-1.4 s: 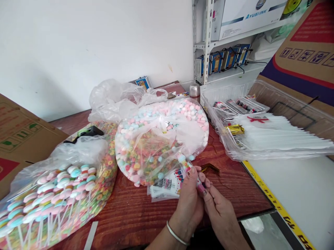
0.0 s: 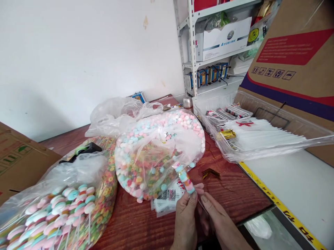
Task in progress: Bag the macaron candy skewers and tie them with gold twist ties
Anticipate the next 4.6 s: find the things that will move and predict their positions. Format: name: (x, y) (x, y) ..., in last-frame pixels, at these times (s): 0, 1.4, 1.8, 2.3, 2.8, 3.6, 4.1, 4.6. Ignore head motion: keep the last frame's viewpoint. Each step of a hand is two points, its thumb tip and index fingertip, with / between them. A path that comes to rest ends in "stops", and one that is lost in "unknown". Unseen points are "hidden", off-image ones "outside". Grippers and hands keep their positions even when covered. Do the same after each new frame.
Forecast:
macaron candy skewer in clear wrapper: (187, 183) (197, 182) (207, 175) (200, 172) (203, 172) (199, 188) hidden hidden
gold twist tie: hidden (229, 181) (197, 180) (197, 184) (197, 185) hidden hidden hidden
left hand: (198, 194)/(201, 187) (185, 187)/(192, 184) (194, 189)/(197, 183) (198, 183)/(201, 185) (196, 188)/(200, 181) (195, 207)/(198, 195) unknown

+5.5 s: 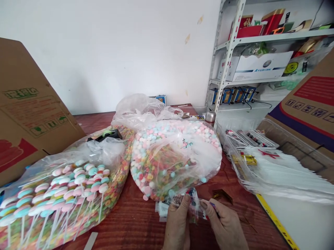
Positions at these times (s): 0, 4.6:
clear printed candy wrapper: (191, 204) (204, 191)
left hand: (189, 194)/(190, 195) (207, 186)/(206, 185)

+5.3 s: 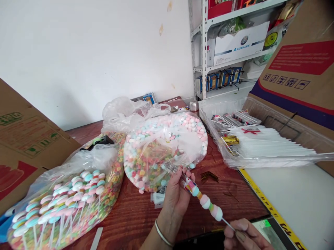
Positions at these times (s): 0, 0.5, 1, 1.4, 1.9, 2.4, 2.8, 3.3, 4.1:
clear printed candy wrapper: (178, 174) (180, 175) (182, 175) (182, 172) (182, 175) (182, 176) (182, 174) (179, 163) (177, 167)
macaron candy skewer: hidden hidden (197, 194) (194, 191) (193, 189) (192, 187) (193, 188) (189, 175) (186, 181)
left hand: (182, 168)/(182, 168) (185, 168)/(184, 168) (188, 169)/(187, 168) (186, 169)/(189, 169) (186, 171)/(190, 173) (184, 171)/(189, 170) (191, 174)/(198, 176) (176, 168)/(180, 168) (180, 161)/(182, 163)

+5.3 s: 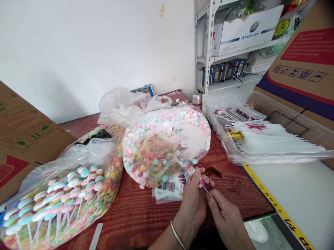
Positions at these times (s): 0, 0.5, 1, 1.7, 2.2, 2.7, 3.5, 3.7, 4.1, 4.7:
clear printed candy wrapper: (188, 168) (186, 177) (194, 180) (195, 172) (194, 173) (194, 180) (205, 177) (213, 174) (212, 172) (207, 167)
macaron candy skewer: (193, 174) (189, 183) (194, 180) (195, 172) (194, 173) (194, 180) (204, 178) (210, 175) (209, 174) (205, 170)
gold twist tie: hidden hidden hidden hidden hidden hidden (222, 179) (202, 180) (201, 181) (199, 179)
left hand: (195, 169)/(202, 170) (181, 160)/(184, 162) (190, 163)/(194, 167) (207, 181)/(213, 180) (207, 184)/(210, 183) (204, 195)/(204, 199) (192, 181)/(199, 183) (194, 182)/(201, 178) (196, 183)/(201, 180) (197, 181)/(201, 178)
right hand: (209, 200)/(204, 202) (208, 207)/(205, 222) (205, 198)/(207, 213) (211, 189)/(207, 191) (210, 192)/(208, 194) (212, 202)/(212, 211) (225, 187)/(223, 192) (205, 186)/(205, 196) (202, 182)/(202, 191) (203, 182)/(201, 186)

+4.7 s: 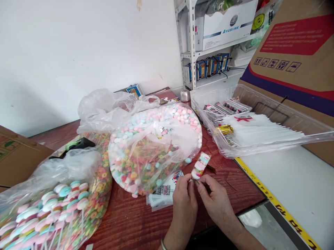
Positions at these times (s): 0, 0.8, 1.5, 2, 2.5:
clear printed candy wrapper: (200, 167) (201, 175) (207, 188) outside hidden
macaron candy skewer: (199, 169) (200, 176) (206, 188) outside hidden
left hand: (192, 182)/(195, 179) (201, 189)/(202, 176) (194, 201)/(209, 202) outside/(112, 245) unknown
right hand: (198, 183)/(197, 187) (198, 187)/(201, 193) (209, 191)/(214, 200) (175, 214)/(173, 213) (180, 189)/(176, 190)

